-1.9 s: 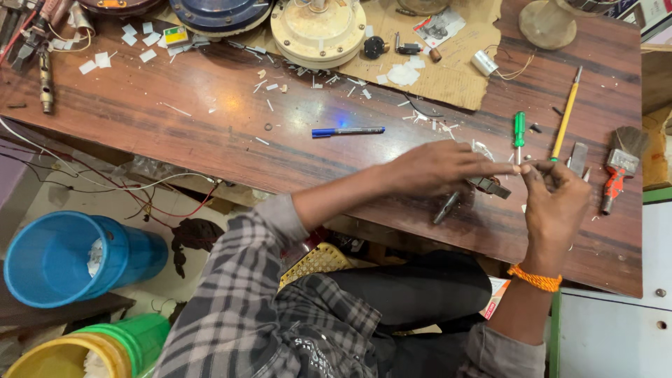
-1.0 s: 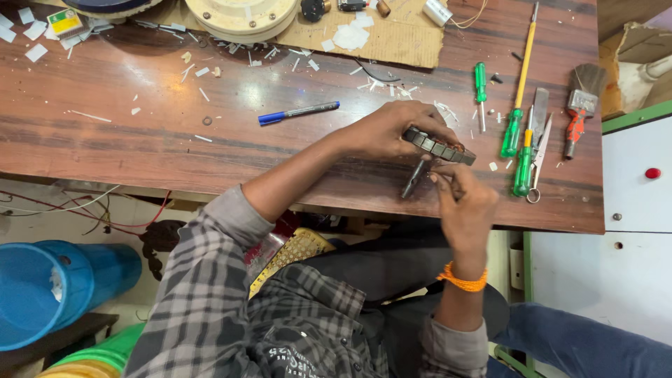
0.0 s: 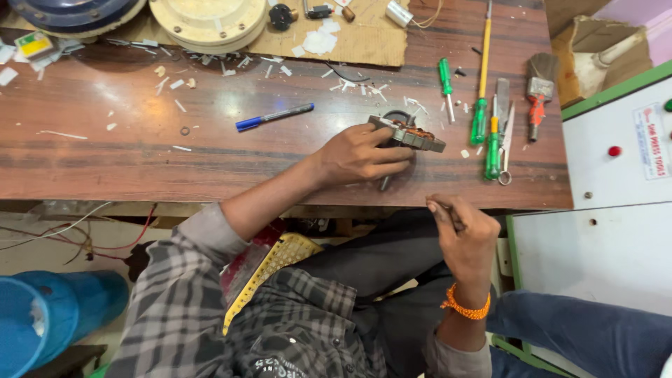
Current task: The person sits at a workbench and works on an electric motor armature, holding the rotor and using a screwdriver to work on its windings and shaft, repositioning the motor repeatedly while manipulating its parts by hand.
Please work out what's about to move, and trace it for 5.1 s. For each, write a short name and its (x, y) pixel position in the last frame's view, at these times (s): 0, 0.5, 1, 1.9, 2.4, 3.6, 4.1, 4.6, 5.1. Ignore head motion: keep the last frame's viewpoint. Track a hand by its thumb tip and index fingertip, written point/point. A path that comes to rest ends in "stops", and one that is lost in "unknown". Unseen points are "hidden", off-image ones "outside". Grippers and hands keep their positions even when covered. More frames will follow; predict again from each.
left hand: (387, 167)/(400, 162) (398, 160)/(398, 158) (402, 147)/(401, 148) (400, 149)/(428, 121) (383, 167)/(396, 162) (405, 142)/(440, 118) (403, 165)/(413, 160) (404, 160)/(399, 155) (408, 151)/(406, 152)
right hand: (433, 203)/(437, 198) (421, 124)/(425, 124) (433, 109)/(437, 108) (411, 172)/(419, 174) (428, 188)/(430, 181) (453, 161)/(455, 159) (416, 184)/(420, 179) (429, 122)/(434, 118) (435, 108)/(440, 106)

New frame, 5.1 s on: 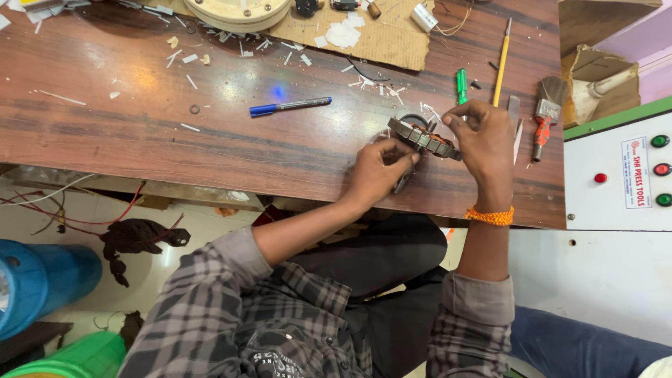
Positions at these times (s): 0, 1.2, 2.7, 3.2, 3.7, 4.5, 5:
left hand: (416, 156)/(413, 157) (418, 154)/(443, 136) (422, 154)/(469, 126) (418, 153)/(443, 134) (403, 174)/(414, 168) (428, 164)/(425, 154) (413, 150)/(454, 127)
right hand: (448, 118)/(452, 115) (438, 172)/(442, 170) (474, 144)/(476, 142) (426, 174)/(432, 172) (431, 200)/(431, 194) (465, 125)/(470, 121) (443, 160)/(447, 158)

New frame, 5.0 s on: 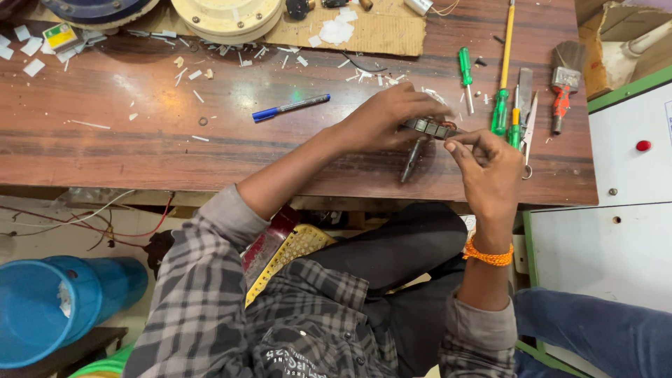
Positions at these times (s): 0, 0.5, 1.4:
left hand: (419, 137)/(458, 108) (424, 140)/(450, 123) (406, 145)/(426, 95)
right hand: (451, 143)/(455, 141) (460, 140)/(463, 139) (446, 243)/(453, 233)

